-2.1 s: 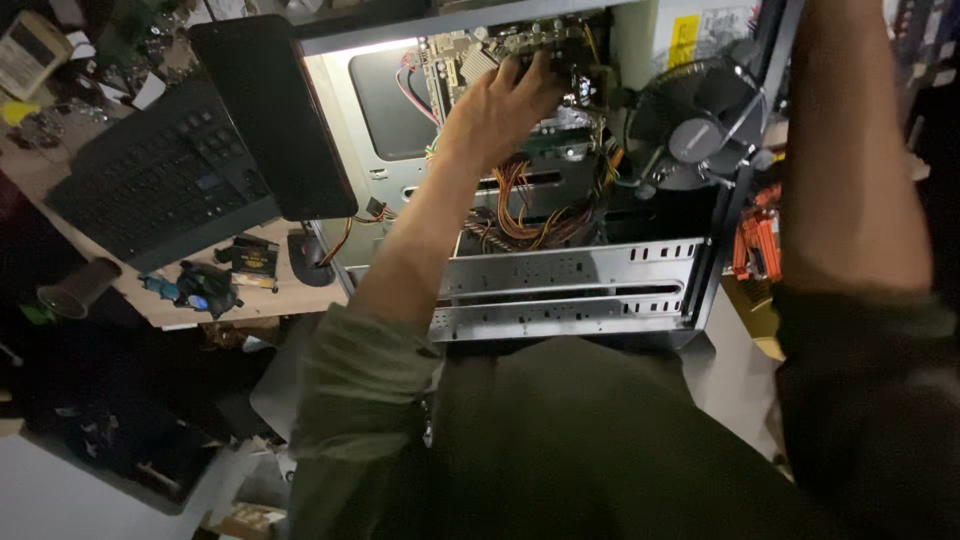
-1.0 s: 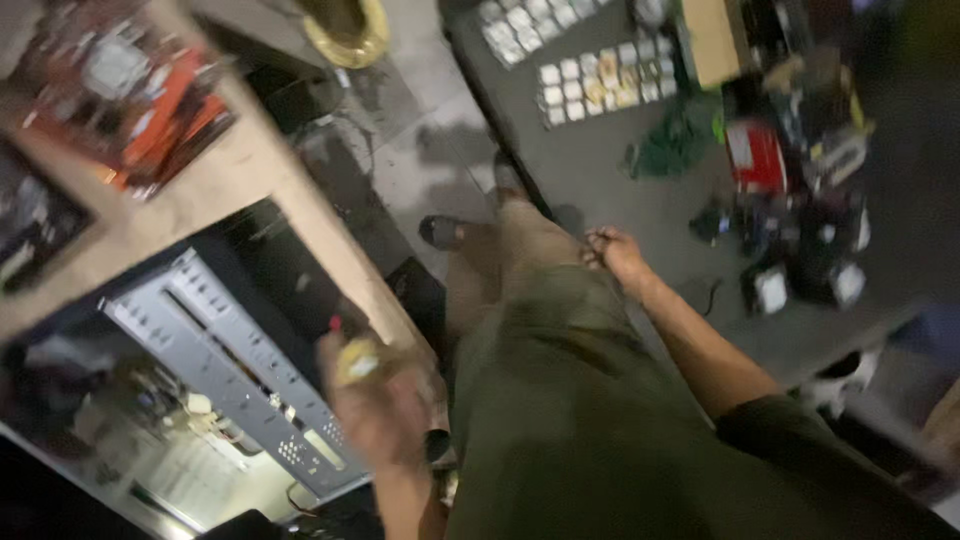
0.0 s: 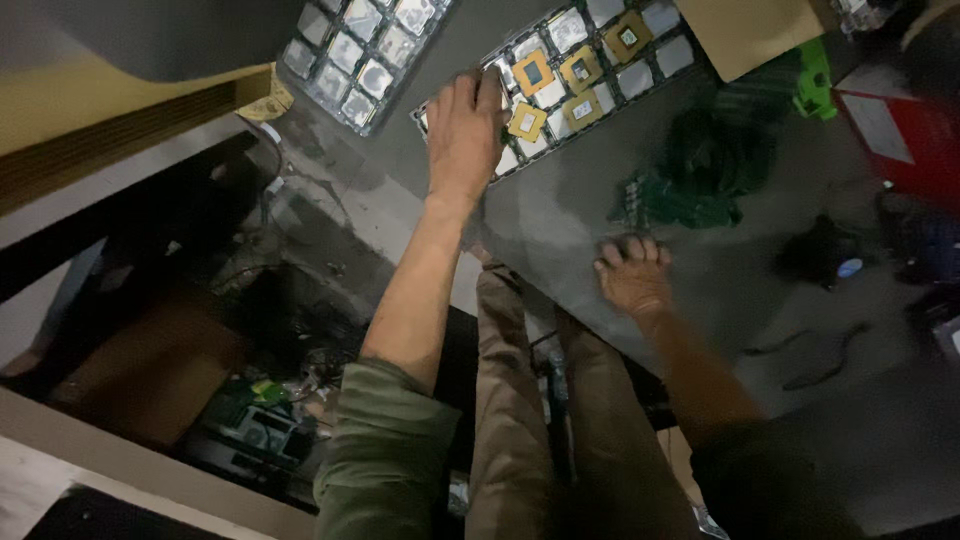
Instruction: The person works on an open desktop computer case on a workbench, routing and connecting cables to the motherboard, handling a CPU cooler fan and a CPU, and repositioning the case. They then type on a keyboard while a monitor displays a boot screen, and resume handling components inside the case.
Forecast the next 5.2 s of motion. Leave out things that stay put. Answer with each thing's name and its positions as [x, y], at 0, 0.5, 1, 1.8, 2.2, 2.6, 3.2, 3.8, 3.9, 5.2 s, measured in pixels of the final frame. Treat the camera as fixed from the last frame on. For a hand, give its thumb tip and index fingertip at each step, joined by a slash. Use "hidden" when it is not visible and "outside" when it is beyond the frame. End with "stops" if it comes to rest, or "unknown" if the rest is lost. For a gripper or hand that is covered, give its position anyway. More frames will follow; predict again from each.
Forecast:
square CPU chip with yellow frame: [526, 121] [530, 124] [519, 116] outside outside outside outside outside outside outside
left hand: [514, 88]/[506, 24] [533, 125]/[538, 70] [540, 112]/[535, 65] outside outside outside outside outside outside outside
right hand: [591, 260]/[599, 240] [589, 263]/[595, 248] [591, 262]/[599, 248] [598, 275]/[604, 220] [602, 501]/[577, 421] outside outside outside outside outside

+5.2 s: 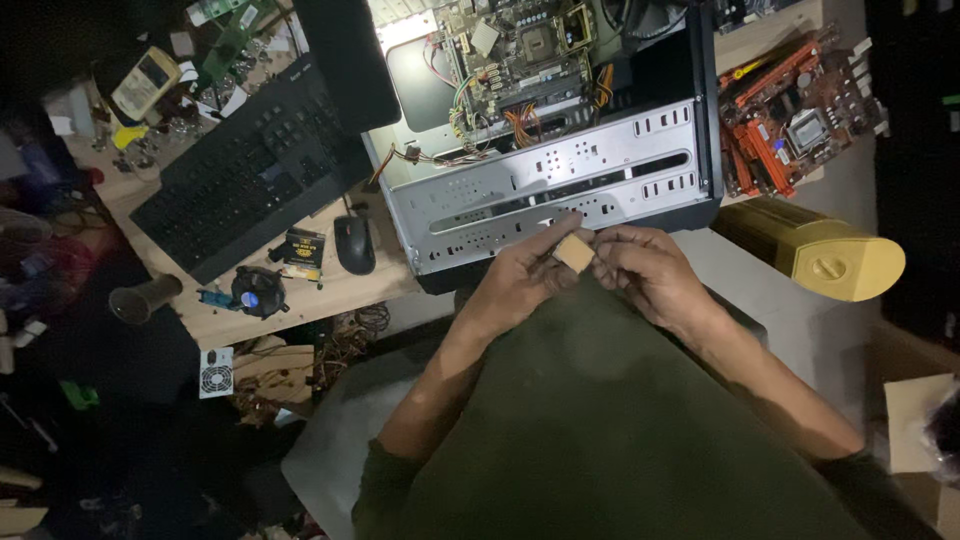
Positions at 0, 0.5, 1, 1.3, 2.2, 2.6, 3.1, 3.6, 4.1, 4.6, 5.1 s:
square CPU chip with yellow frame: [574, 252] [572, 213] [529, 56] [530, 52] stops
left hand: [577, 278]/[575, 216] [569, 235]/[557, 189] [525, 77]/[530, 39] [526, 79]/[528, 32] [533, 77]/[528, 33] [537, 75]/[529, 28] [536, 72]/[531, 27] [547, 71]/[544, 30] [538, 80]/[512, 39] [582, 73]/[580, 59] [534, 72]/[531, 65]
right hand: [606, 250]/[594, 254] [606, 222]/[597, 225] [637, 171]/[642, 149] [637, 173]/[641, 154] [637, 174]/[641, 155] [636, 175]/[641, 156] [637, 175]/[641, 155] [639, 174]/[642, 156] [641, 173]/[643, 154] stops

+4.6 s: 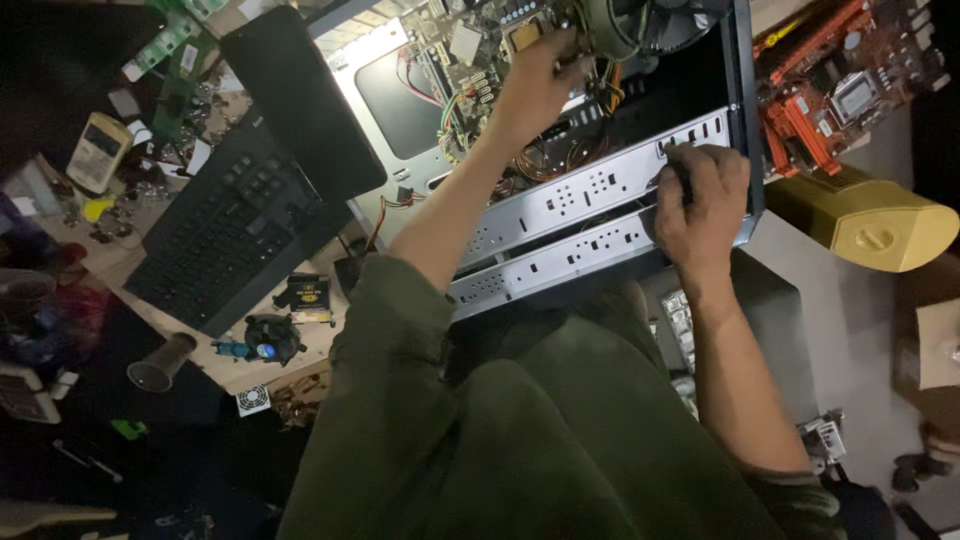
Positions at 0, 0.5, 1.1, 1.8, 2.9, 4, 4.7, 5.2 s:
left hand: [585, 57]/[581, 37] [528, 62]/[523, 53] [511, 55]/[514, 50] [602, 72]/[594, 55] [588, 53]/[575, 40] [569, 68]/[568, 59] [578, 63]/[575, 51] [562, 51]/[562, 45]
right hand: [669, 171]/[672, 151] [672, 173]/[673, 154] [683, 172]/[686, 154] [694, 181]/[697, 161] [685, 187]/[692, 170] [681, 188]/[686, 176] stops

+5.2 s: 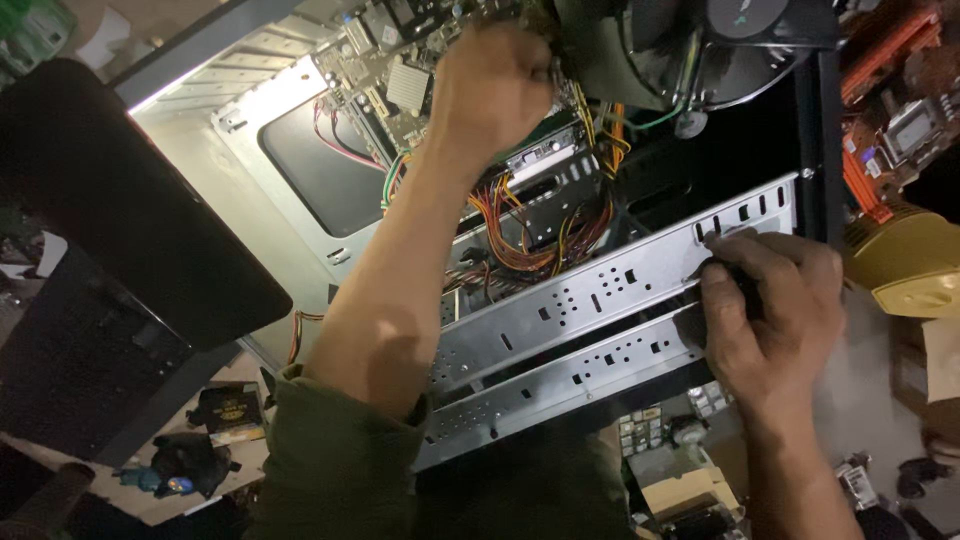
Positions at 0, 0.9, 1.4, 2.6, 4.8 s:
left hand: [536, 85]/[536, 77] [559, 90]/[552, 75] [568, 97]/[558, 86] [545, 98]/[551, 80] [589, 380]/[587, 328]

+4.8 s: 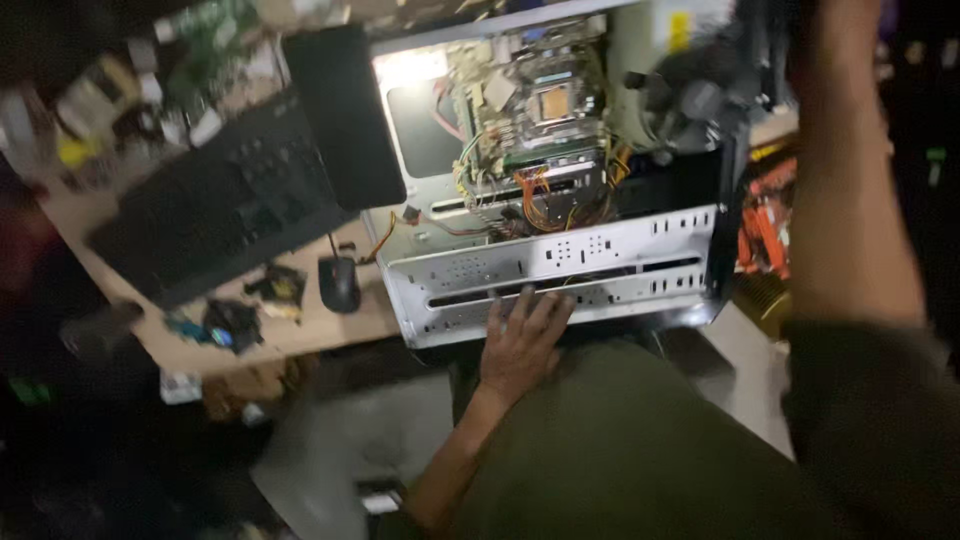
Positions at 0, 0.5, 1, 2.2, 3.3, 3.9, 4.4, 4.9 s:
left hand: [557, 347]/[567, 302] [497, 341]/[510, 287] [480, 321]/[492, 276] [474, 305]/[494, 264] [524, 324]/[528, 282] [314, 228]/[284, 206] [300, 199]/[262, 155] [318, 216]/[282, 161]

